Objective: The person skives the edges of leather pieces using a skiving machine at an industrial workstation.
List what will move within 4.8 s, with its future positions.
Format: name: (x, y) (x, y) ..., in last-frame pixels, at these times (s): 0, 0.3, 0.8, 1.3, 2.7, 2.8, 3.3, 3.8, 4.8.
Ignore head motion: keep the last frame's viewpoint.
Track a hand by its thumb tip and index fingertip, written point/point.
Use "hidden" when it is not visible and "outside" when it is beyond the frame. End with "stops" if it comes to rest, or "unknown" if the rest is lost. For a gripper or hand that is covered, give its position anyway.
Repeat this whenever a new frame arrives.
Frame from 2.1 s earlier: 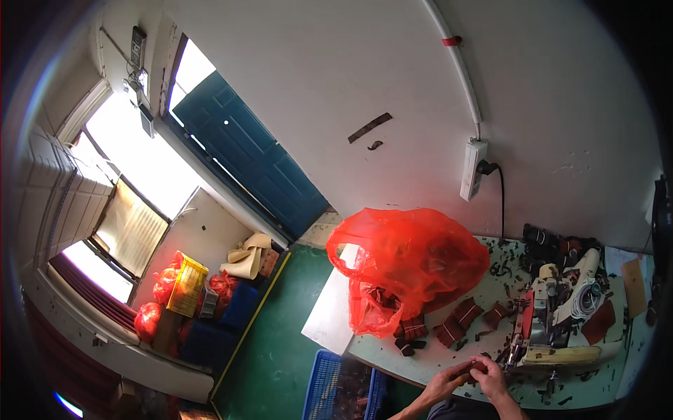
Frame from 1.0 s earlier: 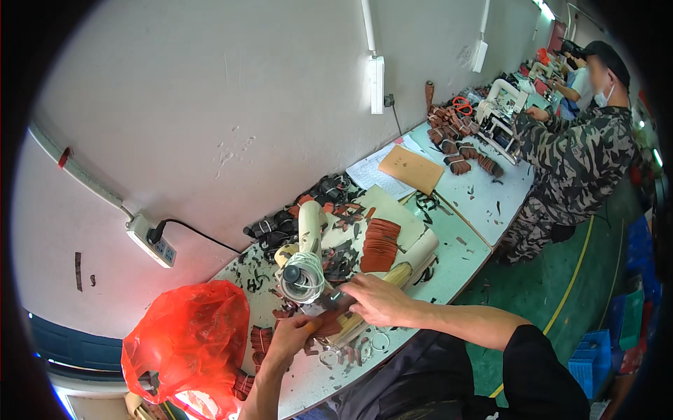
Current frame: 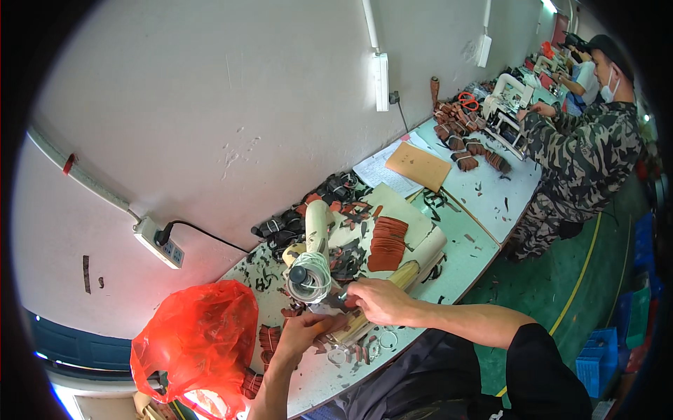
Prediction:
small stack of brown leather pieces: (336, 320) (335, 317) (337, 317) (339, 315) (351, 339) (352, 342) (348, 355) (360, 351) (358, 342)
left hand: (329, 318)/(332, 321) (327, 316)/(327, 320) (330, 317)/(330, 321) (334, 314)/(336, 315) (358, 341)/(359, 327) (354, 344)/(356, 330) (345, 355)/(351, 347) (359, 360)/(359, 342) (353, 352)/(351, 333)
right hand: (361, 303)/(354, 299) (362, 304)/(357, 300) (366, 305)/(359, 301) (358, 302)/(354, 294) (365, 339)/(363, 334) (367, 341)/(365, 338) (378, 345)/(374, 333) (367, 341)/(364, 342) (358, 337)/(354, 336)

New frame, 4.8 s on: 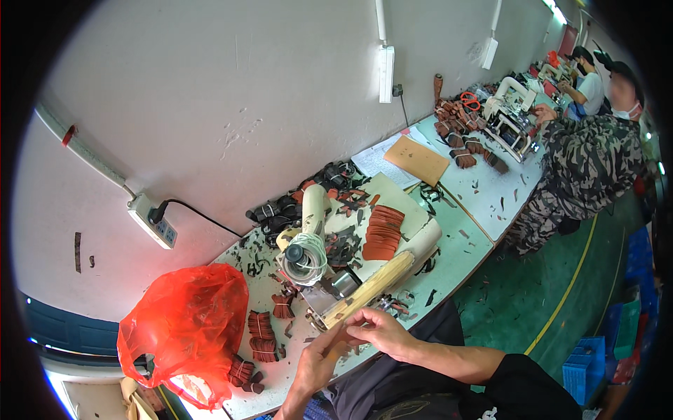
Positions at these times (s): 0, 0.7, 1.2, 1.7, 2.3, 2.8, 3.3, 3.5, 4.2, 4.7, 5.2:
small stack of brown leather pieces: (348, 333) (333, 310) (328, 315) (333, 314) (333, 311) (336, 311) (329, 312) (335, 309) (346, 293) stops
left hand: (343, 343)/(342, 323) (328, 303)/(330, 309) (320, 309)/(327, 314) (325, 306)/(331, 314) (325, 305)/(330, 310) (327, 303)/(325, 309) (322, 305)/(323, 311) (327, 303)/(326, 307) (325, 306)/(326, 306) (327, 305)/(330, 302) (328, 300)/(324, 296)
right hand: (349, 327)/(345, 326) (352, 294)/(350, 282) (359, 300)/(354, 295) (355, 292)/(350, 283) (356, 292)/(351, 285) (352, 295)/(346, 289) (358, 295)/(352, 291) (353, 296)/(347, 290) (360, 291)/(351, 281) (358, 294)/(351, 287) (353, 294)/(346, 288)

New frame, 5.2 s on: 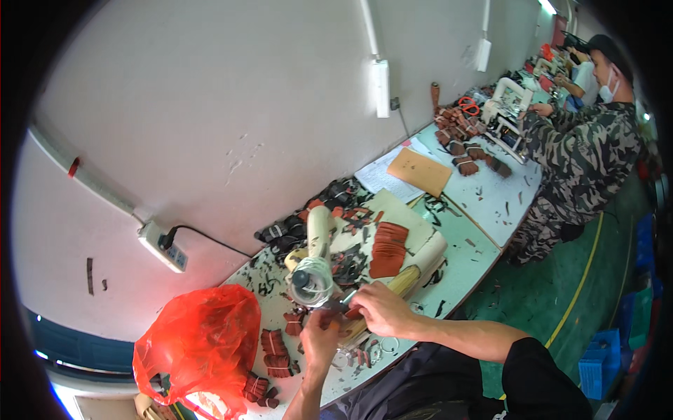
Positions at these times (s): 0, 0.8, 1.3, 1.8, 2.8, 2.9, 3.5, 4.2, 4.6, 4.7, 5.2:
long stack of reddish-brown leather pieces: (389, 249) (379, 256) (382, 274) (377, 384) (345, 401) (345, 402) outside hidden hidden hidden hidden
small bundle of dark brown leather pieces: (293, 323) (293, 323) (293, 323) (293, 323) (293, 323) (293, 323) (293, 323) (293, 323) (293, 323) (293, 323) (306, 352)
left hand: (337, 316)/(333, 312) (317, 343)/(318, 342) (360, 359)/(359, 350) (358, 379)/(360, 377) (369, 406)/(361, 383) (369, 407)/(357, 380) outside/(366, 417) (200, 379)/(197, 372) (255, 365)/(249, 365) (290, 343)/(275, 339) (312, 357)/(307, 349)
right hand: (361, 309)/(354, 304) (384, 265)/(378, 225) (388, 288)/(380, 251) (385, 377)/(384, 364) (376, 350)/(370, 366) (380, 349)/(366, 367) outside outside/(354, 412) (368, 414)/(363, 405) (369, 412)/(365, 403) (366, 391)/(365, 384)

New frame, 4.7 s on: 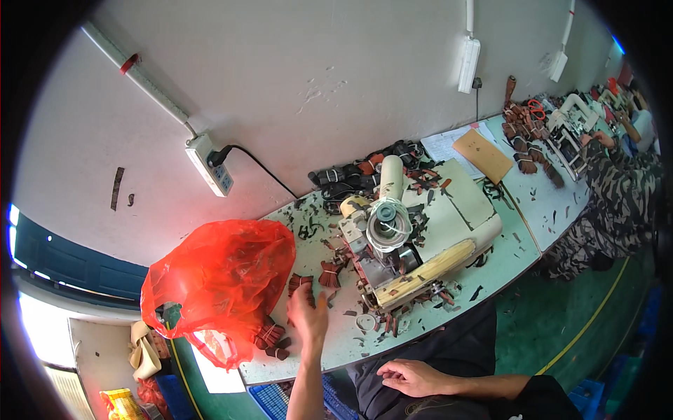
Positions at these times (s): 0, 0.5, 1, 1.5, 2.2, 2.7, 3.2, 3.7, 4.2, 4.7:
small bundle of dark brown leather pieces: (330, 274) (337, 306) (372, 350) (379, 348) (389, 364) (390, 352) (373, 350) (356, 349) (334, 359) (331, 363)
left hand: (321, 294)/(306, 287) (340, 313)/(336, 304) (364, 358)/(377, 351) (373, 353)/(380, 343) (383, 368)/(395, 356) (383, 355)/(399, 348) (362, 349)/(375, 337) (363, 359)/(350, 347) (346, 362)/(349, 353) (340, 364)/(347, 358)
right hand: (384, 383)/(382, 373) (389, 360)/(389, 352) (383, 354)/(384, 350) (390, 352)/(389, 349) (392, 352)/(403, 360) (399, 333)/(396, 319) (397, 334)/(398, 323) (352, 353)/(355, 331) (339, 358)/(345, 344) (341, 358)/(342, 352)

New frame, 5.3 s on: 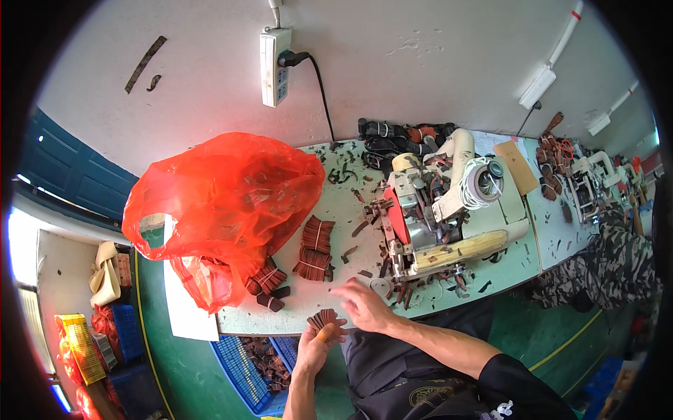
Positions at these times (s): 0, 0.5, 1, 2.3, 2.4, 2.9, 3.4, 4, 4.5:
small bundle of dark brown leather pieces: (324, 319) (302, 326) (323, 321) (344, 318) (351, 313) (377, 314) (408, 282) (403, 257) (403, 253)
left hand: (329, 323)/(334, 315) (309, 324)/(310, 318) (334, 330)/(319, 306) (331, 320)/(334, 315) (339, 316)/(342, 310) (368, 317)/(363, 300) (405, 287)/(406, 275) (398, 248)/(396, 256) (398, 242)/(395, 252)
right hand: (346, 301)/(338, 288) (324, 307)/(324, 300) (318, 330)/(325, 318) (363, 304)/(360, 294) (364, 307)/(361, 298) (387, 317)/(381, 305) (421, 283)/(414, 278) (443, 224)/(446, 215) (453, 251)/(451, 246)

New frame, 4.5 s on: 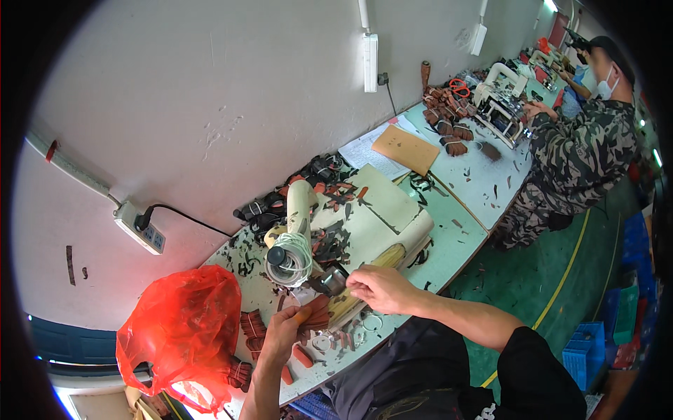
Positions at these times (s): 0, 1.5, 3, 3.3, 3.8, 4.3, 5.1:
small bundle of dark brown leather pieces: (317, 313) (315, 314) (318, 309) (318, 306) (341, 288) (344, 287) (343, 318)
left hand: (305, 307)/(310, 315) (309, 306)/(312, 317) (314, 305)/(316, 305) (311, 305)/(309, 309) (312, 307)/(311, 307) (310, 304)/(310, 301) (348, 332)/(337, 316)
right hand: (356, 291)/(354, 286) (350, 293)/(345, 290) (342, 283)/(338, 278) (351, 288)/(344, 286) (347, 286)/(342, 280) (347, 288)/(338, 282) (348, 329)/(342, 318)

